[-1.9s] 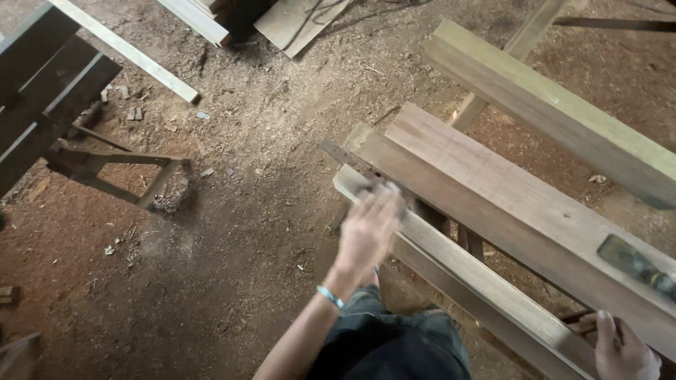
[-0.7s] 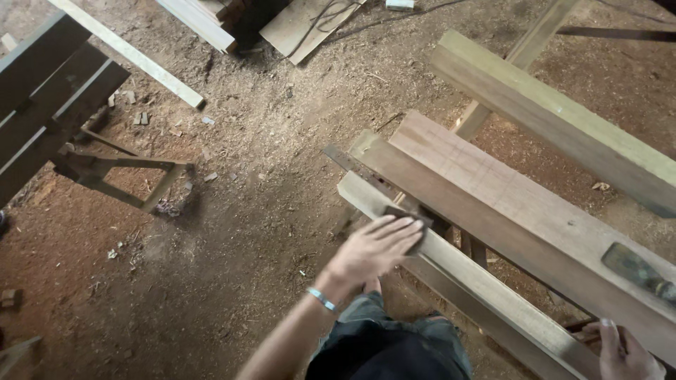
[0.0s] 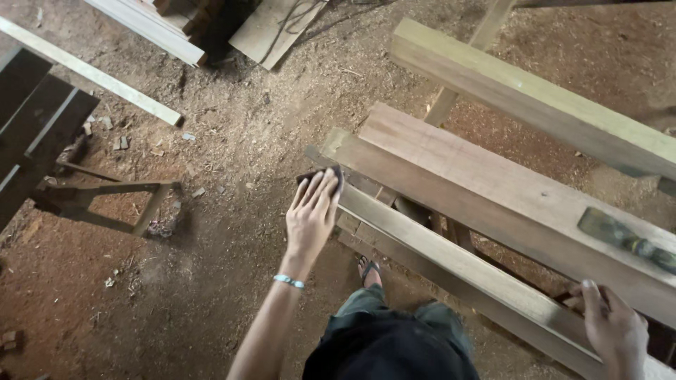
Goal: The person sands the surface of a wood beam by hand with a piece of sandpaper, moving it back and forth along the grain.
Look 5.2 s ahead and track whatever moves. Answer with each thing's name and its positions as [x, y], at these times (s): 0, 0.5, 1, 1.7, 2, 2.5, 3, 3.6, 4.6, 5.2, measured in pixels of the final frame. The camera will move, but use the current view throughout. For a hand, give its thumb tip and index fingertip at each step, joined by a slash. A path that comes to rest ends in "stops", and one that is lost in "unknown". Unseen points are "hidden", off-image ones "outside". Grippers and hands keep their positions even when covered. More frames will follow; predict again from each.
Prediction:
piece of dark sandpaper: [320, 180] [319, 179] [353, 195] [453, 234] [470, 241] [450, 273] [444, 263] [454, 263] [414, 232] [409, 219]
left hand: [344, 196]/[340, 179] [343, 198]/[342, 176] [367, 220]/[373, 199] [462, 257]/[471, 238] [469, 270]/[482, 255] [386, 220]/[383, 212] [375, 200]/[362, 209] [373, 192]/[363, 202] [367, 187]/[357, 199] [372, 190]/[361, 202]
right hand: [587, 286]/[579, 294] [587, 282]/[579, 289] [583, 282]/[582, 284] [504, 253]/[507, 228] [479, 258]/[474, 223] [450, 283]/[461, 253] [442, 270]/[455, 255] [444, 268]/[456, 255] [415, 235]/[421, 230] [406, 223]/[417, 212]

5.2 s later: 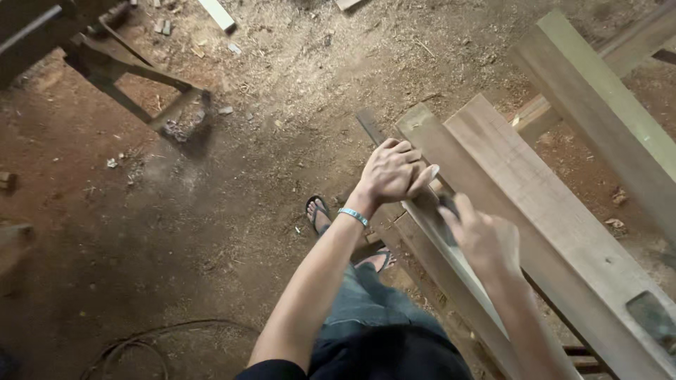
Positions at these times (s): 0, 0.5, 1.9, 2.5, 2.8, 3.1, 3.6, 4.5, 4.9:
piece of dark sandpaper: [449, 214] [457, 238] [480, 279] [480, 292] [454, 246] [470, 280] [456, 282] [457, 282] [445, 271]
left hand: [431, 171]/[412, 179] [432, 170]/[417, 176] [424, 169]/[408, 176] [421, 169]/[403, 179] [421, 170]/[402, 179] [421, 170]/[404, 180] [419, 176]/[403, 186] [415, 179]/[399, 189] [417, 183]/[401, 191]
right hand: [445, 216]/[460, 211] [457, 241]/[473, 240] [468, 279]/[479, 275] [471, 284]/[483, 283] [444, 246]/[457, 246] [455, 276]/[471, 276] [444, 279]/[459, 281] [446, 278]/[452, 272] [439, 277]/[437, 267]

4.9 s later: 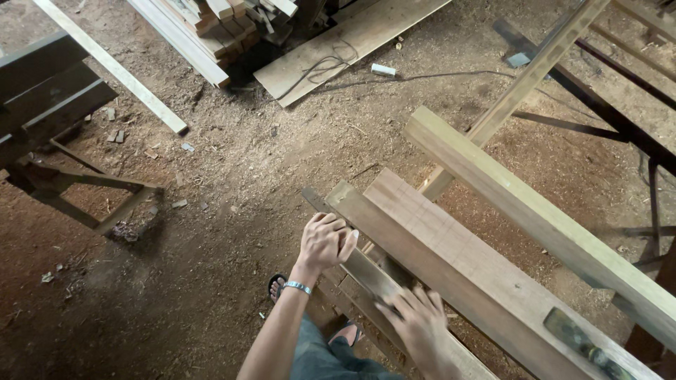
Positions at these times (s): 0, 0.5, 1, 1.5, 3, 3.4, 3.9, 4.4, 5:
piece of dark sandpaper: [393, 309] [396, 290] [390, 263] [419, 284] [344, 249] [332, 281] [302, 204] [328, 228] [338, 223]
left hand: [355, 234]/[344, 243] [359, 218]/[352, 224] [360, 217]/[356, 221] [404, 278]/[411, 254] [324, 231]/[323, 199] [293, 258]/[304, 244] [303, 212]/[306, 204] [324, 242]/[331, 211] [330, 242]/[339, 212]
right hand: [389, 315]/[385, 307] [391, 295]/[398, 288] [382, 268]/[393, 268] [411, 289]/[425, 269] [345, 272]/[350, 245] [318, 284]/[330, 279] [359, 261]/[366, 265] [383, 254]/[392, 261] [363, 271]/[385, 255]

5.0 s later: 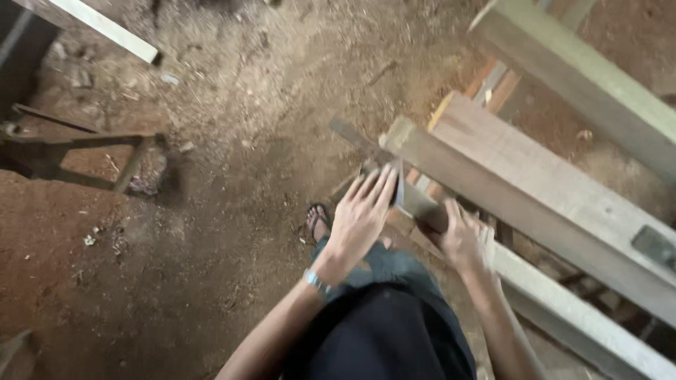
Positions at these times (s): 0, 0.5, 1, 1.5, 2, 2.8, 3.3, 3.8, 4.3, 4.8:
piece of dark sandpaper: [392, 185] [381, 191] [362, 197] [384, 171] [387, 191] [385, 182] [380, 189] stops
left hand: [386, 207]/[391, 171] [393, 221]/[388, 174] [359, 210]/[359, 185] [386, 195]/[385, 167] [388, 198]/[393, 170] [386, 205]/[393, 176] [384, 209]/[385, 178] stops
right hand: [420, 223]/[443, 202] [417, 218]/[441, 203] [418, 219]/[439, 201] [424, 214]/[441, 188] [431, 223]/[438, 197] [416, 224]/[440, 200] [415, 226]/[438, 205] stops

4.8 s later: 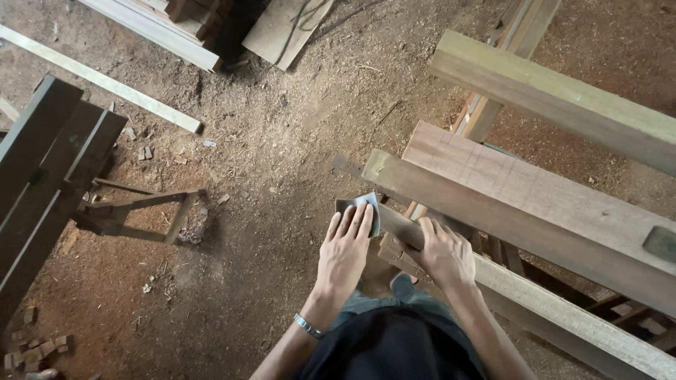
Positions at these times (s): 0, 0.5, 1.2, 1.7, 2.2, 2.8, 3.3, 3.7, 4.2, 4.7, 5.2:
piece of dark sandpaper: [359, 213] [359, 213] [362, 198] [362, 202] [361, 203] [359, 216] [356, 213] [354, 217] [357, 211] [352, 213] [353, 214]
left hand: [369, 235]/[368, 203] [370, 233]/[370, 203] [367, 215]/[364, 190] [367, 225]/[367, 194] [366, 223]/[362, 195] [368, 231]/[365, 205] [364, 229]/[360, 203] [364, 232]/[359, 205] [365, 231]/[368, 205] [355, 226]/[356, 202] [357, 223]/[356, 201]
right hand: [394, 244]/[421, 224] [394, 240]/[418, 227] [395, 243]/[419, 229] [394, 242]/[420, 232] [394, 243]/[419, 227] [415, 240]/[419, 225] [401, 244]/[417, 226] [412, 240]/[417, 223] [405, 240]/[415, 222] [403, 241]/[414, 221] [392, 247]/[411, 221]

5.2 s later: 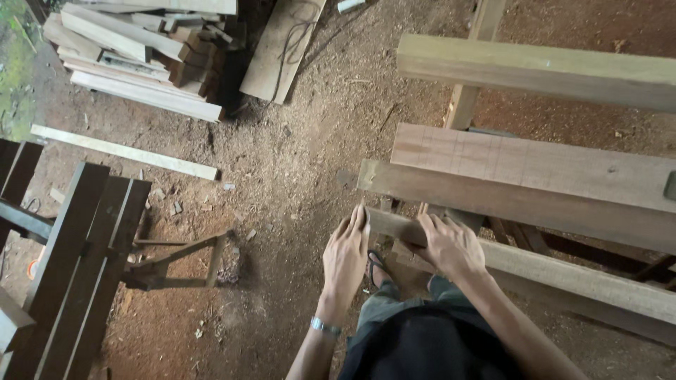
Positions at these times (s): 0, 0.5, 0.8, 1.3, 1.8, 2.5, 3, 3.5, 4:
piece of dark sandpaper: [360, 220] [354, 226] [356, 234] [357, 224] [364, 214] [360, 222] [362, 215] stops
left hand: [366, 227]/[361, 206] [358, 231]/[363, 231] [360, 242]/[358, 231] [364, 232]/[353, 210] [372, 225]/[359, 204] [371, 233]/[356, 209] [375, 224]/[364, 198] [378, 229]/[364, 205] [374, 220]/[365, 202]
right hand: [408, 246]/[422, 215] [403, 247]/[423, 218] [403, 249]/[423, 217] [407, 246]/[421, 215] [423, 237]/[428, 214] [434, 225]/[428, 214] [410, 242]/[427, 215] [406, 247]/[426, 214] [404, 246]/[426, 210]

